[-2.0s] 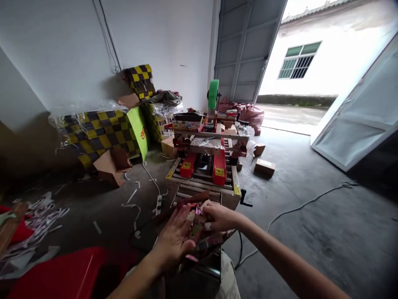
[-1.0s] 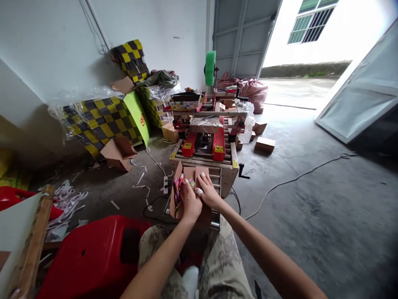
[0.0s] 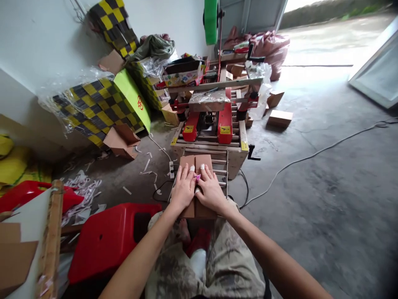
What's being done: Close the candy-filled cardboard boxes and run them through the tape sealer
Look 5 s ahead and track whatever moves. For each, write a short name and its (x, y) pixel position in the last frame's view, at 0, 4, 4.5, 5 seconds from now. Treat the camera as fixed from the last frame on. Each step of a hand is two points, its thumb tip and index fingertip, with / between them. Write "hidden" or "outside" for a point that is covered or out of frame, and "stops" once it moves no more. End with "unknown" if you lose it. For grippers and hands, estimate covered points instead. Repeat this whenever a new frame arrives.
candy-filled cardboard box: (14, 256) (167, 201) (200, 178) (200, 184)
right hand: (197, 190)/(193, 176) (192, 167)/(184, 158) (222, 159)/(230, 162) (212, 191)/(211, 176)

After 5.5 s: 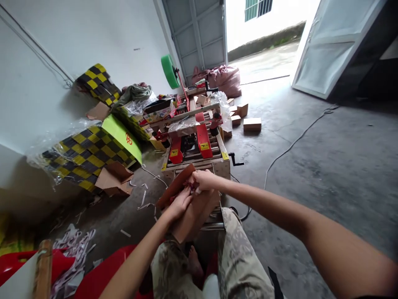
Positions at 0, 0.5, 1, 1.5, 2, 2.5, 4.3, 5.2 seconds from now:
candy-filled cardboard box: (190, 203) (186, 198) (192, 197) (187, 194) hidden hidden hidden hidden
candy-filled cardboard box: outside outside outside outside outside outside (203, 191) (201, 203)
left hand: (191, 196)/(193, 185) (168, 184)/(166, 171) (183, 184)/(180, 176) (185, 186)/(184, 179) (111, 258)/(91, 253) outside unknown
right hand: (197, 191)/(193, 182) (189, 192)/(189, 180) (193, 185)/(186, 181) (187, 214)/(181, 192) unknown

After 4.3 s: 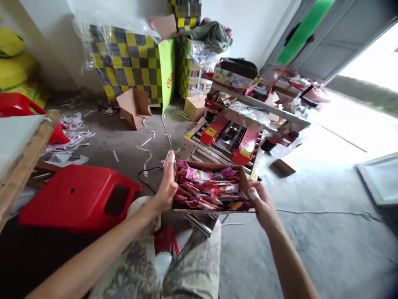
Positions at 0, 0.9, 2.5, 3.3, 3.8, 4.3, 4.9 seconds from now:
candy-filled cardboard box: (211, 188) (203, 199) (211, 202) (193, 176) hidden hidden hidden
right hand: (247, 188)/(245, 186) (226, 189)/(233, 177) (220, 194)/(219, 183) unknown

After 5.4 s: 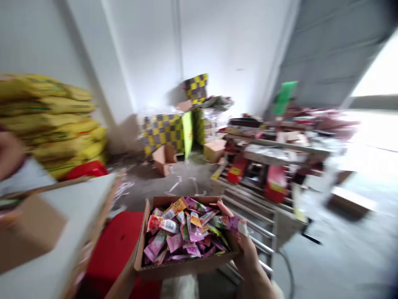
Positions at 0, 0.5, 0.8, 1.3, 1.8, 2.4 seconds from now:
candy-filled cardboard box: (187, 235) (255, 224) (249, 229) (251, 232) (254, 229) (253, 230)
right hand: (244, 218)/(223, 204) (282, 220)/(282, 218) (256, 235)/(254, 226) (273, 243)/(263, 230) (253, 225)/(254, 211) (258, 231)/(256, 212)

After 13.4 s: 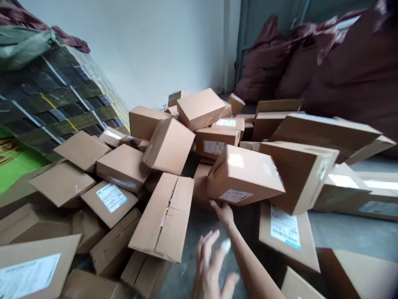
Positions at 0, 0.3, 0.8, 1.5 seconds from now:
sealed brown cardboard box: (203, 184) (197, 191) hidden hidden
taped brown cardboard box: (163, 216) (163, 216) (170, 243) (187, 173)
taped brown cardboard box: (146, 272) (146, 272) (149, 230) (165, 179)
left hand: (219, 256)/(216, 234) (144, 264)/(129, 244) (154, 254)/(140, 245) (170, 187)/(166, 184)
right hand: (212, 204)/(215, 202) (221, 265)/(228, 246) (186, 274)/(208, 244) (195, 190)/(203, 169)

